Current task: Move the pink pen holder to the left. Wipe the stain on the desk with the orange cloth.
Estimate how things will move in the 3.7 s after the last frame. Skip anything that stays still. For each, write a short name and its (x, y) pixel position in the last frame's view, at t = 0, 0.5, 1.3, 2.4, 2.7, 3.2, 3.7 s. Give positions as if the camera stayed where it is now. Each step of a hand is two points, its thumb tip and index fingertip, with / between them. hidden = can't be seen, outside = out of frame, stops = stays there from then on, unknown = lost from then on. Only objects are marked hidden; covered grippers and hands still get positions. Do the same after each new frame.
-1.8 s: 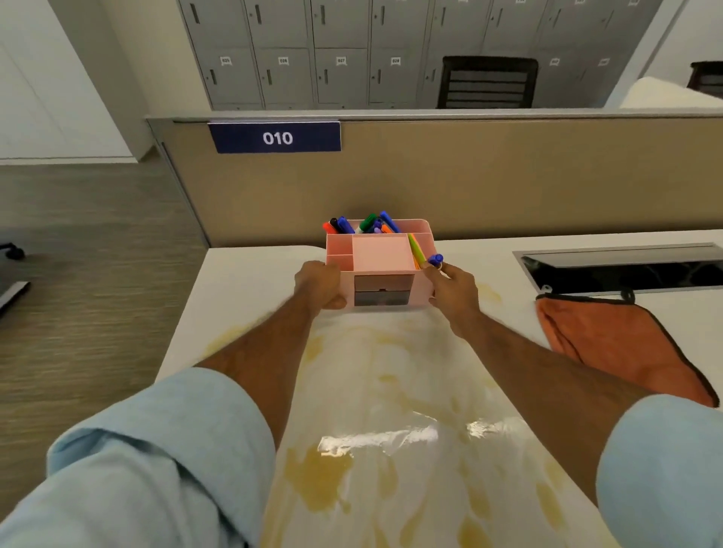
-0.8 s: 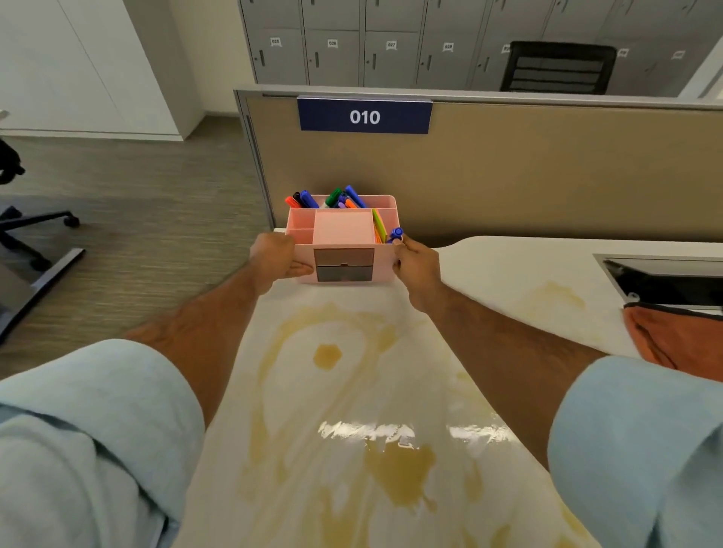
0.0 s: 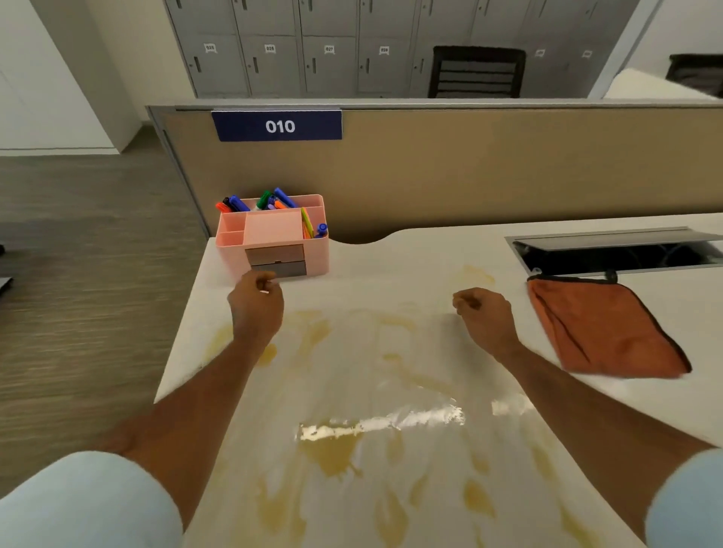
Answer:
orange cloth with black trim: (604, 325) (588, 325) (583, 316) (382, 436) (383, 428) (480, 393) (517, 419)
left hand: (270, 284)/(272, 278) (491, 327)/(493, 329) (586, 313)/(558, 298) (327, 432)/(321, 398) (310, 441)/(302, 411) (307, 477)/(301, 448) (256, 451)/(258, 432)
right hand: (458, 302)/(453, 301) (625, 366)/(620, 346) (657, 352)/(652, 350) (352, 434)/(386, 383) (345, 426)/(360, 392) (460, 395)/(464, 366) (503, 432)/(505, 392)

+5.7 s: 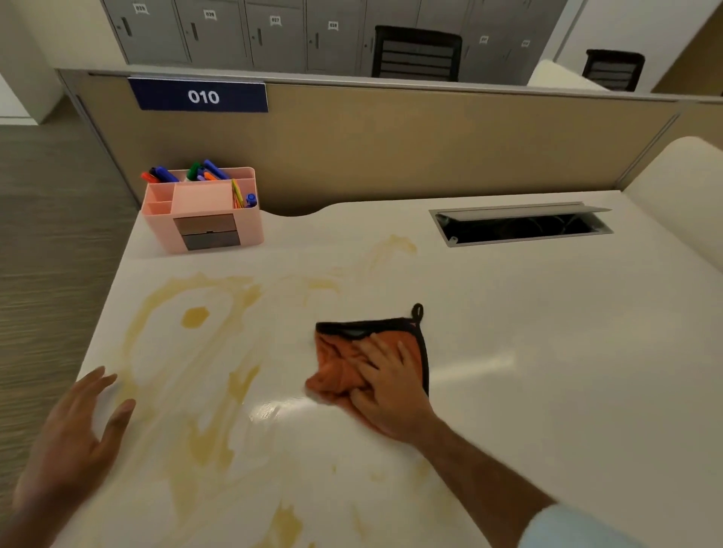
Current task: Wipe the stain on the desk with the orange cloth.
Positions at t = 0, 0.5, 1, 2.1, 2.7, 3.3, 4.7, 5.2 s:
orange cloth with black trim: (371, 368) (405, 309) (432, 283) (416, 269) (395, 259) (377, 258) (350, 223) (365, 303)
right hand: (351, 392)/(346, 363) (373, 319)/(381, 295) (402, 282)/(414, 261) (387, 278)/(399, 252) (368, 270)/(378, 244) (346, 273)/(358, 244) (316, 231)/(336, 207) (344, 328)/(343, 288)

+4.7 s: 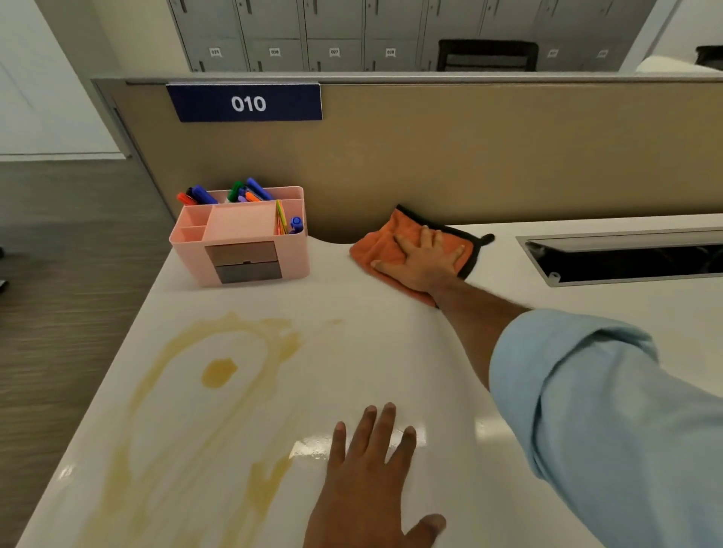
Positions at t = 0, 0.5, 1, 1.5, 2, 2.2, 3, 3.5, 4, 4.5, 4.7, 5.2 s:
orange cloth with black trim: (416, 253) (442, 368) (388, 328) (343, 333) (312, 340) (331, 387) (239, 359) (236, 370) (301, 414) (245, 541) (277, 466) outside
left hand: (447, 521)/(416, 444) (454, 538)/(402, 535) outside/(354, 491) (280, 498)/(277, 426) (139, 427)/(130, 383) (145, 430)/(139, 383) (107, 427)/(121, 381) (93, 443)/(116, 396) (123, 436)/(131, 388) (132, 396)/(143, 367) (153, 386)/(159, 355) (169, 375)/(169, 346)
right hand: (374, 263)/(397, 233) (412, 406)/(409, 342) (340, 346)/(362, 294) (292, 359)/(316, 302) (257, 370)/(285, 309) (291, 425)/(299, 354) (182, 392)/(210, 317) (191, 397)/(202, 339) (267, 451)/(267, 382) outside/(196, 519) (227, 515)/(232, 420) outside/(224, 525)

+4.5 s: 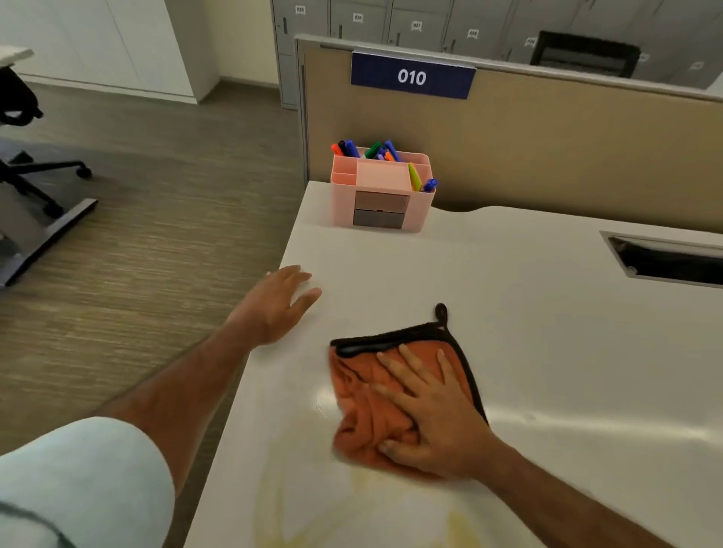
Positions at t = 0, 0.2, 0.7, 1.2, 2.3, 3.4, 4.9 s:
orange cloth with black trim: (404, 398) (423, 357) (431, 416) (406, 444) (340, 433) (393, 396) outside
left hand: (313, 292)/(307, 276) (324, 288)/(317, 270) (332, 284)/(321, 265) (334, 297)/(320, 264) (247, 327)/(238, 304) (252, 420)/(249, 371) (298, 430)/(294, 381)
right hand: (380, 442)/(368, 378) (387, 381)/(387, 322) (402, 457)/(391, 384) (378, 497)/(364, 419) (312, 475)/(303, 406) (364, 415)/(360, 361) outside

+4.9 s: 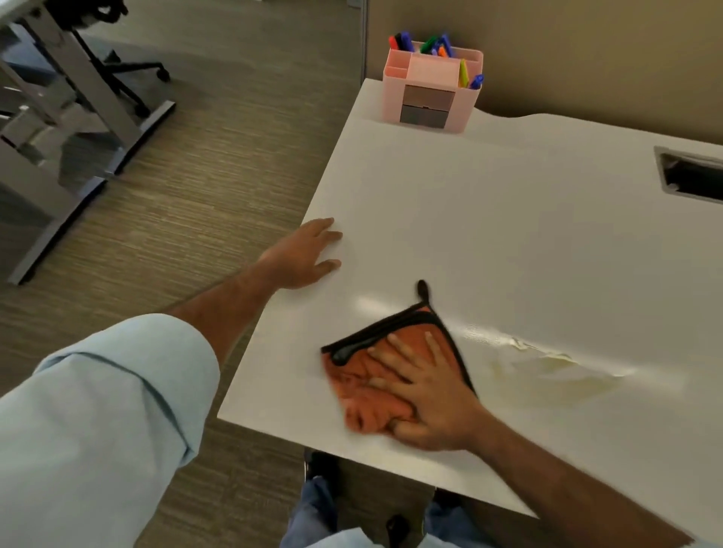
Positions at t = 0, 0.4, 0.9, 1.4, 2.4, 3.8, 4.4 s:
orange cloth with black trim: (395, 371) (393, 359) (452, 351) (511, 332) (607, 333) (679, 352) (647, 226)
left hand: (337, 262)/(337, 233) (354, 270)/(354, 239) (369, 279)/(356, 238) (381, 283)/(363, 239) (461, 280)/(447, 234) (463, 281)/(449, 239) (468, 278)/(447, 242)
right hand: (390, 420)/(364, 370) (364, 408)/(355, 354) (423, 388)/(423, 336) (477, 346)/(486, 305) (575, 328)/(595, 295) (649, 345)/(674, 307) (625, 226)/(641, 194)

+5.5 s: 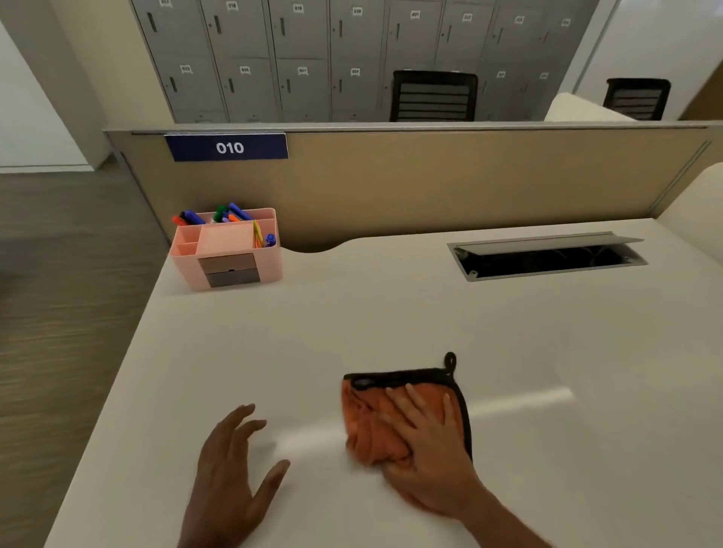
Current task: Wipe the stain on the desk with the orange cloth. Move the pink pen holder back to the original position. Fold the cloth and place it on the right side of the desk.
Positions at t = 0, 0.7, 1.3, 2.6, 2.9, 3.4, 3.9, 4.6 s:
pink pen holder: (227, 250) (227, 250) (227, 250) (227, 250) (226, 252) (295, 250) (326, 268) (326, 269)
orange cloth with black trim: (407, 429) (380, 390) (368, 392) (302, 379) stops
left hand: (284, 459)/(264, 426) (273, 464)/(255, 424) (216, 420)/(213, 392) (172, 246)/(174, 266) (191, 248)/(190, 258) (242, 251)/(249, 252) (272, 268)/(281, 268) (276, 356)/(244, 368)
right hand: (382, 463)/(371, 405) (352, 411)/(355, 362) (330, 406)/(335, 365) (303, 246)/(319, 251) (253, 242)/(260, 242) (335, 245)/(341, 242) (368, 261)/(373, 259) (317, 359)/(345, 357)

